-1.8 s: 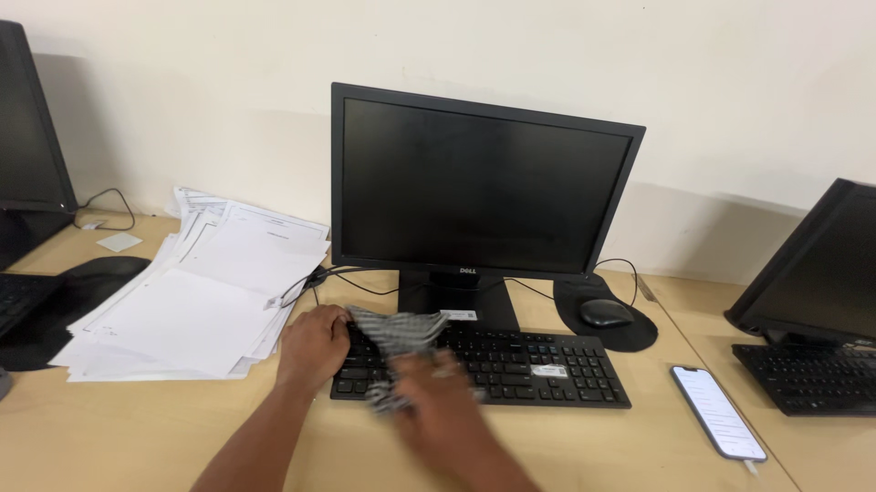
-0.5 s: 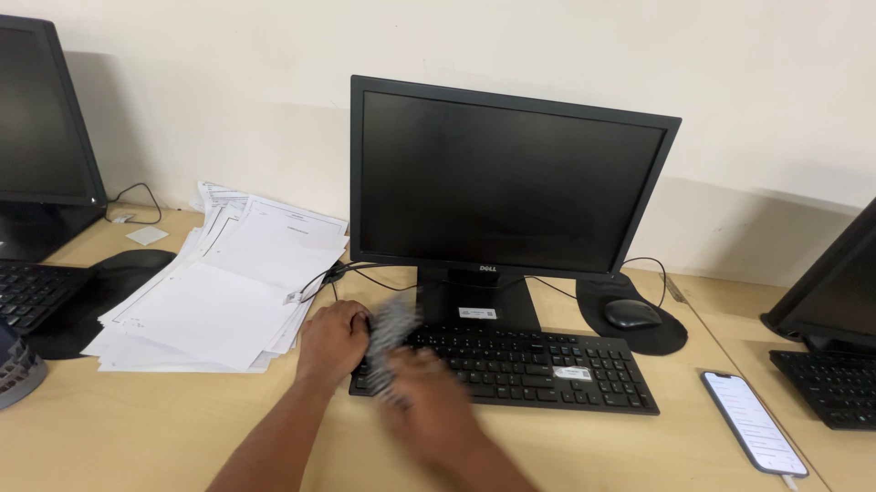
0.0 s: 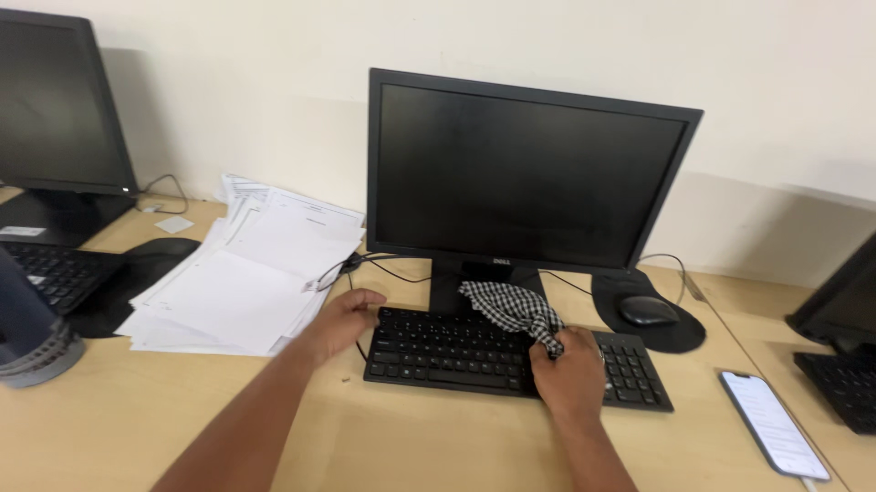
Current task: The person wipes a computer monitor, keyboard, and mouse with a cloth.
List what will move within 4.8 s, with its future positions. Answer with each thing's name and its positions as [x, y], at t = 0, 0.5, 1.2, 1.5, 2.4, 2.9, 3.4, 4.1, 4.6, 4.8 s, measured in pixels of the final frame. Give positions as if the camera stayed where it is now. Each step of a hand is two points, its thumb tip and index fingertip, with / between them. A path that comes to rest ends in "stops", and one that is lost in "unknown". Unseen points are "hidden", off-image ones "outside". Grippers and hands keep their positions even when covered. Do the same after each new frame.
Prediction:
black-and-white checkered cloth: [517, 310] [515, 308] [442, 299] [631, 317] [541, 296] [520, 285] [536, 285] [526, 296] [525, 279] [530, 280]
left hand: [376, 315]/[382, 300] [273, 353]/[271, 339] [384, 307]/[398, 301] [374, 311]/[389, 300] [373, 306]/[377, 306] [372, 306]/[377, 306] [368, 292]/[370, 285] [398, 275]/[405, 268] [385, 285]/[391, 262] [393, 280]/[394, 266]
right hand: [536, 342]/[554, 336] [529, 339]/[548, 338] [456, 361]/[454, 330] [629, 358]/[635, 341] [515, 319]/[518, 308] [525, 289]/[522, 270] [530, 311]/[521, 304] [534, 289]/[527, 291] [523, 311]/[512, 304] [515, 306]/[513, 280]

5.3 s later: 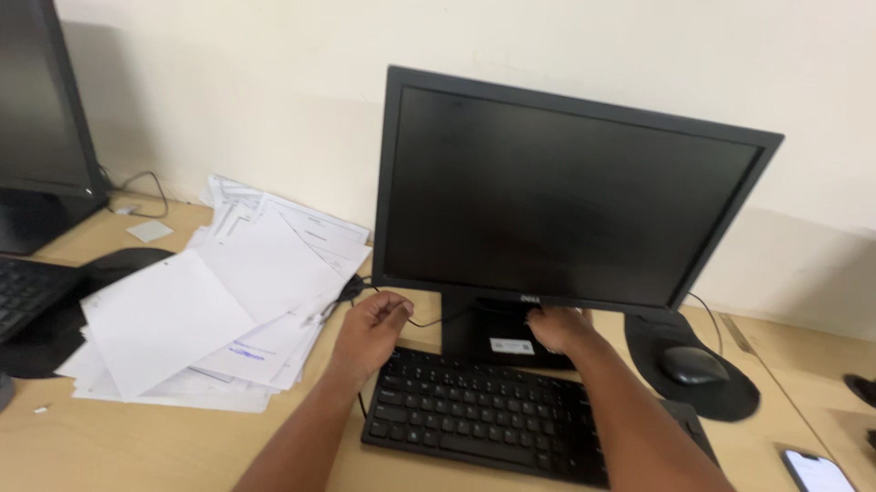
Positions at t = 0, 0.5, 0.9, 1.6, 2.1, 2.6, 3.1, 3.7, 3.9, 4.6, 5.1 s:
black-and-white checkered cloth: [537, 314] [543, 328] [491, 318] [481, 310] [552, 317] [546, 335] [591, 341] [535, 318] [533, 311] [509, 322] [562, 326]
left hand: [407, 307]/[410, 311] [414, 312]/[413, 320] [393, 299]/[409, 314] [384, 294]/[405, 312] [401, 301]/[413, 324] [414, 306]/[414, 327] [415, 306]/[416, 327] [419, 306]/[415, 324] [418, 307]/[412, 326] [419, 305]/[413, 328] [408, 302]/[409, 308]
right hand: [532, 311]/[541, 293] [534, 353]/[528, 360] [420, 328]/[440, 298] [442, 328]/[456, 311] [527, 331]/[555, 320] [550, 317]/[551, 313] [622, 316]/[611, 330] [542, 303]/[545, 296] [551, 304]/[568, 288] [492, 346]/[496, 327] [558, 355]/[562, 341]

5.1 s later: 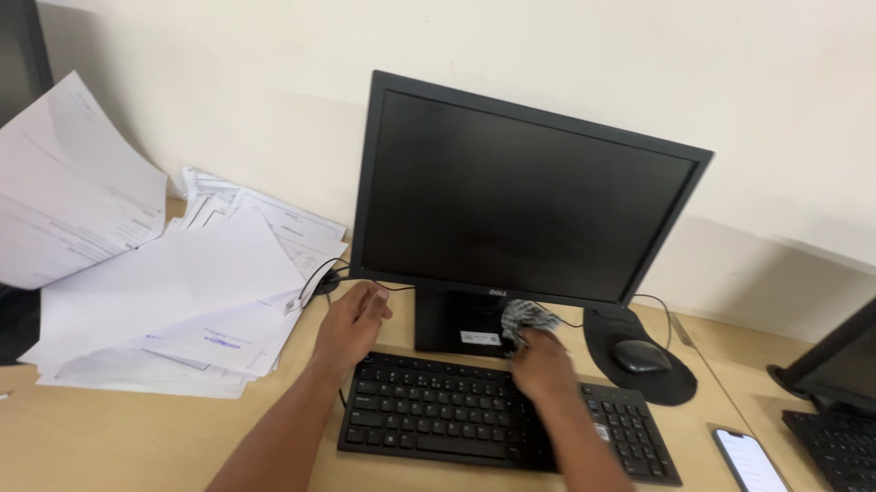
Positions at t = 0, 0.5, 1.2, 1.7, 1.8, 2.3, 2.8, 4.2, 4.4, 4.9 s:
black-and-white checkered cloth: [526, 320] [480, 362] [463, 383] [410, 396] [485, 399] [431, 361] [613, 365] [482, 342] [577, 357] [470, 347]
left hand: [382, 294]/[383, 301] [384, 299]/[386, 320] [384, 297]/[384, 319] [380, 303]/[374, 321] [373, 320]/[364, 325] [361, 338]/[355, 335] [343, 336]/[348, 335] [348, 332]/[349, 332] stops
right hand: [521, 346]/[526, 334] [510, 403]/[502, 387] [479, 431]/[483, 423] [454, 445]/[454, 437] [531, 424]/[534, 418] [465, 423]/[450, 400] [570, 391]/[569, 376] [451, 361]/[449, 372] [573, 367]/[568, 365] [463, 391]/[455, 375]

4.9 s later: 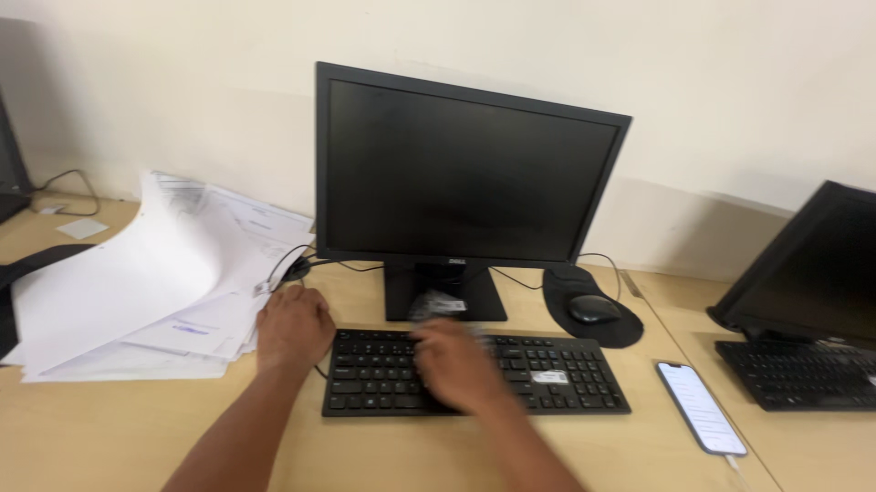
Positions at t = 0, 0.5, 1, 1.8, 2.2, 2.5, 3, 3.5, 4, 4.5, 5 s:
black-and-white checkered cloth: [435, 312] [590, 329] [416, 336] [532, 335] [415, 375] [551, 351] [400, 371] [452, 337] [612, 360] [589, 339] [491, 317]
right hand: [432, 350]/[423, 338] [589, 366]/[588, 348] [461, 383]/[449, 360] [533, 363]/[549, 362] [430, 396]/[432, 379] [516, 353]/[553, 348] [396, 409]/[405, 376] [460, 369]/[461, 347] [591, 365]/[605, 368] [563, 348]/[575, 345] [498, 361]/[501, 351]

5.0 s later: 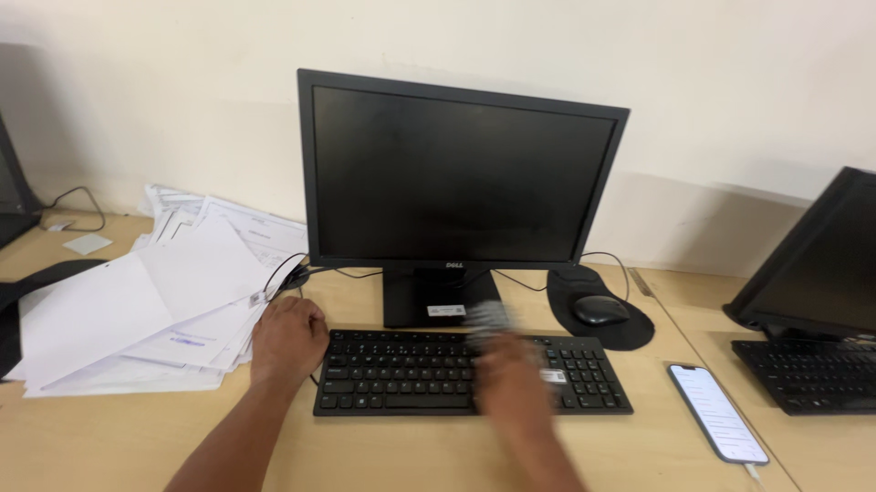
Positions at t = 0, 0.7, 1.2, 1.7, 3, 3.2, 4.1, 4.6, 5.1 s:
black-and-white checkered cloth: [490, 323] [518, 332] [422, 345] [496, 328] [556, 338] [468, 332] [365, 316] [598, 322] [484, 313]
right hand: [498, 368]/[502, 357] [524, 357]/[523, 346] [436, 385]/[426, 369] [502, 363]/[497, 349] [554, 361]/[543, 338] [470, 372]/[448, 356] [382, 356]/[365, 338] [570, 343]/[580, 331] [479, 351]/[469, 329]

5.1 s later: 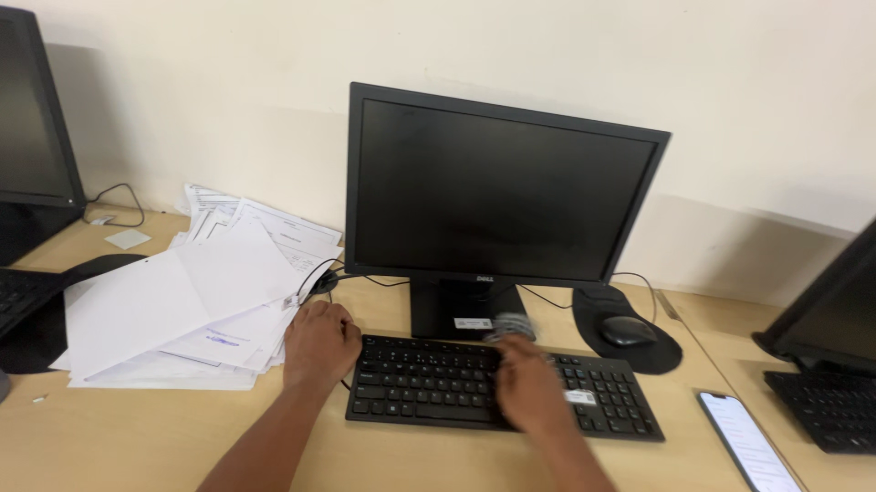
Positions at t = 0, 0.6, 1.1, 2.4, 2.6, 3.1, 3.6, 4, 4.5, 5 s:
black-and-white checkered cloth: [512, 329] [540, 303] [503, 298] [455, 309] [436, 296] [446, 295] [496, 307] [497, 300] stops
right hand: [505, 367]/[495, 344] [497, 295]/[506, 288] [502, 317]/[500, 303] [449, 333]/[456, 300] [401, 324]/[420, 284] [374, 320]/[414, 278] [474, 333]/[491, 304] [486, 313]/[500, 283] [494, 320]/[503, 294] [489, 323]/[502, 284]

